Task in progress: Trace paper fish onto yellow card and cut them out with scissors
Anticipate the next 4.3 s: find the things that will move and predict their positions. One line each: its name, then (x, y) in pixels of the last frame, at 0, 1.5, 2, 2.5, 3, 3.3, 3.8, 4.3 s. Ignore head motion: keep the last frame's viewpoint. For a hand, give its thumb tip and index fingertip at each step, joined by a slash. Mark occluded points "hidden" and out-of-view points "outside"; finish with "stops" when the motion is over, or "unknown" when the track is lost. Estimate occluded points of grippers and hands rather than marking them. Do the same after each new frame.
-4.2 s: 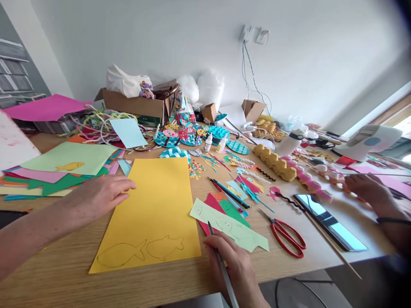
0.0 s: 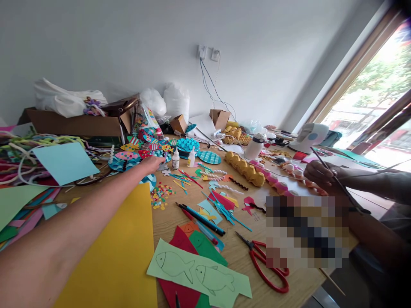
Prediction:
small gray paper fish: hidden (157, 218) outside outside outside outside outside outside
left hand: (163, 169)/(163, 164) (148, 208)/(154, 215) outside outside outside outside outside outside

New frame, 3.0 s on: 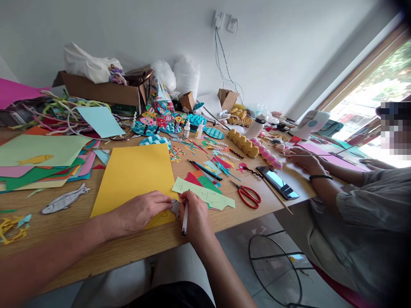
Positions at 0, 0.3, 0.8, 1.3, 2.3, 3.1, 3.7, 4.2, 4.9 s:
black pen with clear barrel: (186, 216) (185, 218) (192, 218) (190, 229) (190, 229) (192, 228) (194, 225) (191, 222) (189, 223)
left hand: (160, 209)/(173, 211) (165, 208)/(176, 212) (161, 208)/(175, 210) (154, 198)/(171, 201) (162, 204)/(177, 210) (161, 205)/(176, 210) (160, 207)/(176, 209) (156, 202)/(172, 207) (160, 212)/(175, 214)
right hand: (184, 205)/(179, 200) (184, 209)/(178, 202) (185, 209)/(180, 203) (181, 217)/(174, 211) (182, 217)/(175, 211) (183, 215)/(176, 210) (184, 214)/(178, 208) (185, 211)/(178, 204) (183, 210)/(176, 206)

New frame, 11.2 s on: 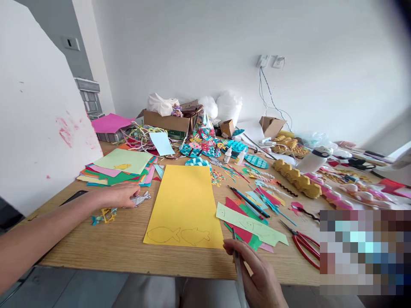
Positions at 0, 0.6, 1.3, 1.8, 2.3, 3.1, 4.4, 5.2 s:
black pen with clear barrel: (239, 274) (249, 276) (244, 247) (242, 248) (241, 250) (249, 240) (222, 254) (215, 263)
long gray paper fish: (137, 195) (135, 190) (212, 155) hidden hidden hidden hidden hidden
right hand: (236, 254)/(223, 245) (247, 248)/(232, 241) (245, 243)/(236, 239) unknown

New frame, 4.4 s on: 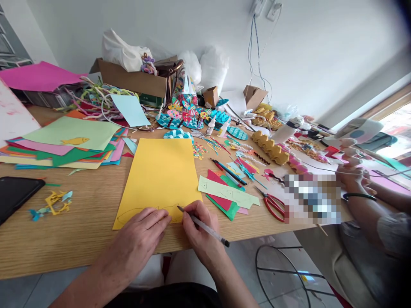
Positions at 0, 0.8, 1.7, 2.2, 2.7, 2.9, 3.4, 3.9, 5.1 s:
black pen with clear barrel: (204, 226) (197, 236) (196, 236) (198, 237) (208, 234) (205, 237) stops
right hand: (185, 213)/(184, 216) (184, 220)/(179, 219) (185, 219)/(179, 219) (187, 219)/(182, 218) (189, 223)/(187, 224) (188, 227)/(183, 227) (188, 228)/(184, 230) (187, 227)/(183, 229) (191, 228)/(187, 229)

